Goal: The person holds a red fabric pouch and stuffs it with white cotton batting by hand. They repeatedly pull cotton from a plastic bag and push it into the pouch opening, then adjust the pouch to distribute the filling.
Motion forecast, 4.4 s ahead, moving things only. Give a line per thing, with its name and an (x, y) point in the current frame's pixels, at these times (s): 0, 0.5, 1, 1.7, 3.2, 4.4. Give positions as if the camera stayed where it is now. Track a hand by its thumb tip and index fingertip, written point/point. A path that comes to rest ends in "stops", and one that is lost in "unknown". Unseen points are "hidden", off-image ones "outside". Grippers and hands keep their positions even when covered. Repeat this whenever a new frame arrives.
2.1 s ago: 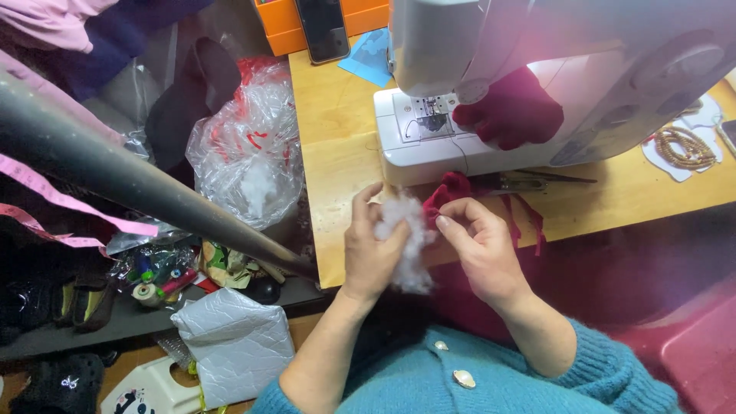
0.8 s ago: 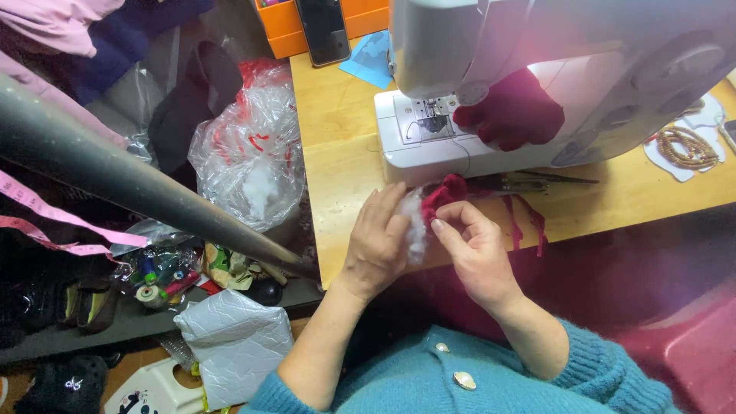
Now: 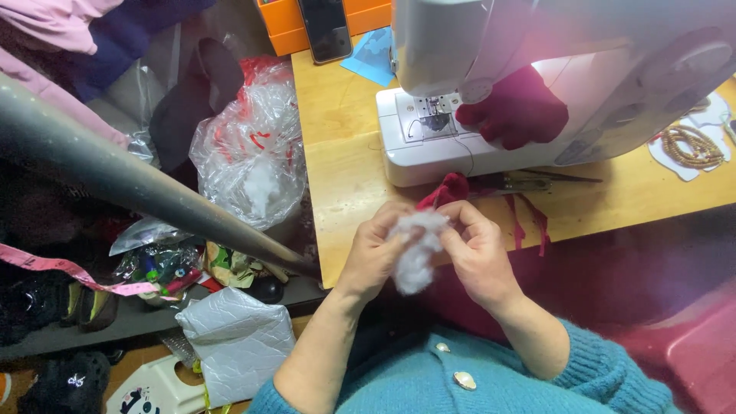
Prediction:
red fabric pouch: (446, 192) (446, 190) (450, 190) (447, 190) (426, 192) (383, 190)
wad of white cotton batting: (416, 247) (414, 250) (424, 245) (413, 256) (412, 268) (393, 281)
left hand: (423, 229)/(422, 220) (422, 240)/(418, 224) (426, 234)/(424, 219) (428, 231)/(416, 207) (403, 241)/(402, 219) (389, 258)/(371, 237)
right hand: (434, 229)/(428, 226) (429, 238)/(420, 235) (439, 225)/(432, 224) (434, 229)/(429, 229) (430, 242)/(415, 242) (395, 245)/(394, 246)

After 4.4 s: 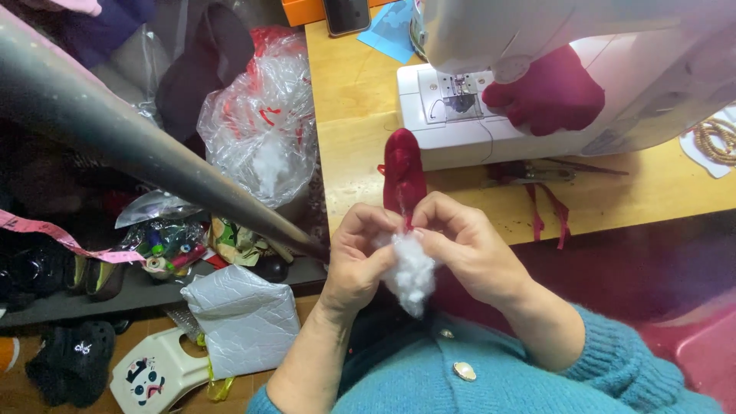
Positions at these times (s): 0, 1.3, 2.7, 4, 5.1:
red fabric pouch: (404, 175) (392, 163) (388, 162) (381, 161) (390, 156)
wad of white cotton batting: (411, 270) (404, 237) (404, 237) (397, 238) (404, 244)
left hand: (406, 245)/(389, 224) (404, 226)/(400, 207) (392, 204)/(390, 199) (385, 221)/(370, 189) (386, 211)/(391, 208)
right hand: (414, 233)/(413, 234) (411, 205)/(407, 205) (404, 200)/(401, 199) (406, 197)/(404, 195) (406, 208)/(400, 210)

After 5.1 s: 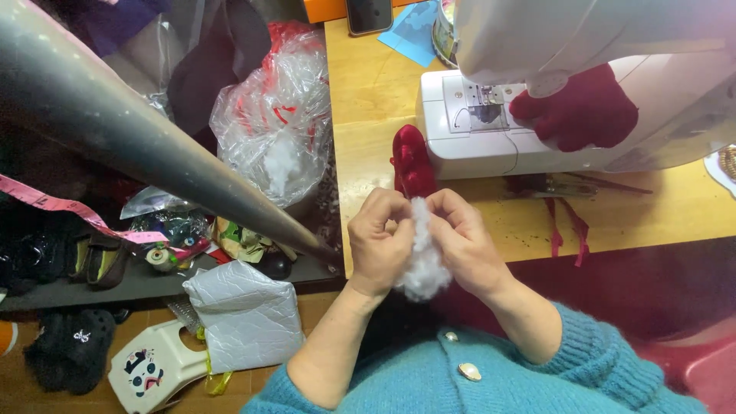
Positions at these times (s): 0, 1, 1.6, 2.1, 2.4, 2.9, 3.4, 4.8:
wad of white cotton batting: (422, 255) (420, 255) (420, 257) (430, 248) (429, 253) (421, 254) (429, 240) (412, 254)
left hand: (404, 220)/(411, 218) (406, 213)/(404, 200) (414, 226)/(409, 217) (417, 220)/(424, 224) (420, 219)/(410, 205) (405, 212)/(407, 208) (429, 234)/(433, 205) (415, 214)/(406, 192)
right hand: (426, 218)/(419, 220) (426, 213)/(418, 213) (431, 213)/(424, 215) (436, 210)/(429, 209) (429, 212)/(424, 212) (426, 213)/(420, 210) (436, 207)/(431, 205) (424, 213)/(421, 215)

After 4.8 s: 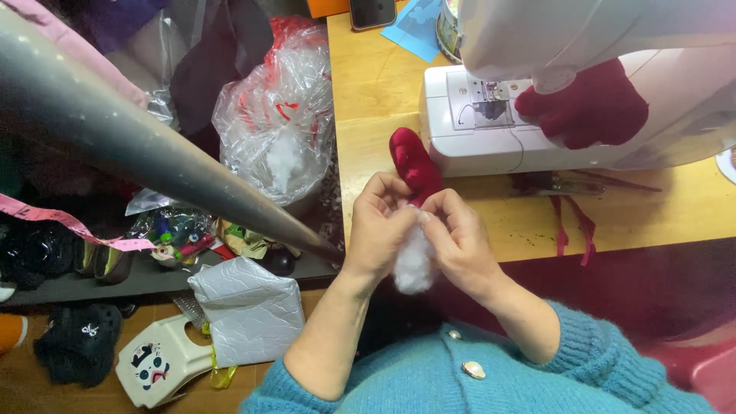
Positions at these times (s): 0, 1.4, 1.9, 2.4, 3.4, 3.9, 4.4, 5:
red fabric pouch: (415, 167) (412, 160) (410, 161) (411, 162) (414, 165) (411, 156) (410, 154) (410, 147)
wad of white cotton batting: (414, 253) (418, 257) (406, 255) (412, 253) (407, 235) (418, 226) (423, 219) (408, 211)
left hand: (417, 213)/(408, 191) (408, 209)/(406, 203) (417, 213)/(407, 199) (412, 204)/(414, 190) (408, 224)/(406, 208) (405, 213)/(411, 213) (418, 228)/(432, 209) (414, 199)/(413, 198)

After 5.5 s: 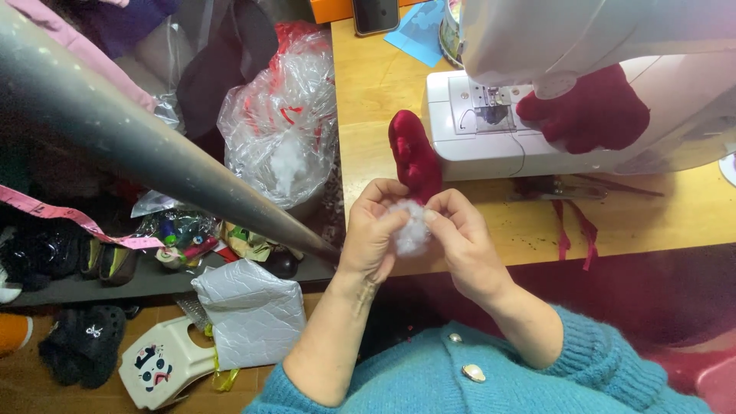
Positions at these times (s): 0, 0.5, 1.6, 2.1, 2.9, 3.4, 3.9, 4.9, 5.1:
wad of white cotton batting: (411, 228) (420, 230) (415, 220) (422, 227) (429, 224) (426, 216) (414, 227) (435, 214) (420, 228)
left hand: (414, 216)/(404, 189) (414, 216)/(425, 209) (406, 209)/(408, 191) (421, 223)/(410, 211) (420, 219)/(432, 217) (415, 204)/(445, 208) (422, 213)/(411, 194) (420, 206)/(446, 209) (422, 187)/(424, 216)
right hand: (430, 214)/(422, 216) (432, 212)/(425, 214) (445, 205)/(439, 207) (443, 221)/(424, 217) (444, 212)/(432, 209) (449, 210)/(444, 209) (436, 218)/(428, 218) (451, 207)/(447, 206) (436, 223)/(435, 222)

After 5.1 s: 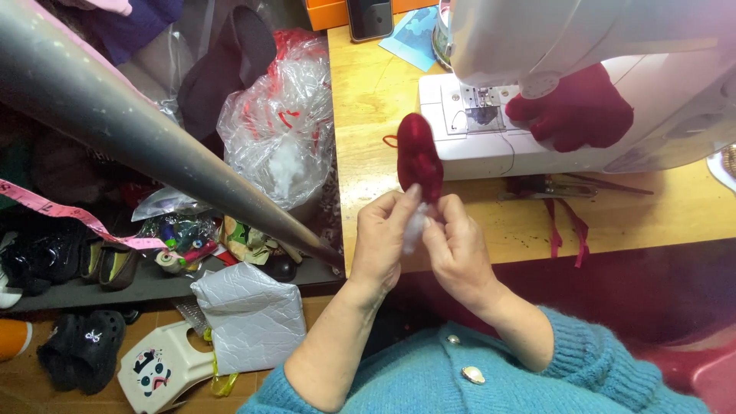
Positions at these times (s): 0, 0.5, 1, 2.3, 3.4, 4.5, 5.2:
wad of white cotton batting: (415, 227) (410, 231) (422, 227) (428, 226) (402, 220) (429, 214) (407, 214)
left hand: (416, 187)/(418, 215) (420, 215)/(408, 196) (416, 208)/(423, 206) (422, 221)/(431, 203) (411, 228)/(400, 198) (417, 229)/(438, 206) (422, 219)/(410, 198)
right hand: (430, 222)/(430, 221) (430, 219)/(425, 220) (433, 212)/(430, 211) (435, 208)/(429, 211) (422, 222)/(415, 224) (442, 208)/(435, 210) (431, 215)/(425, 216)

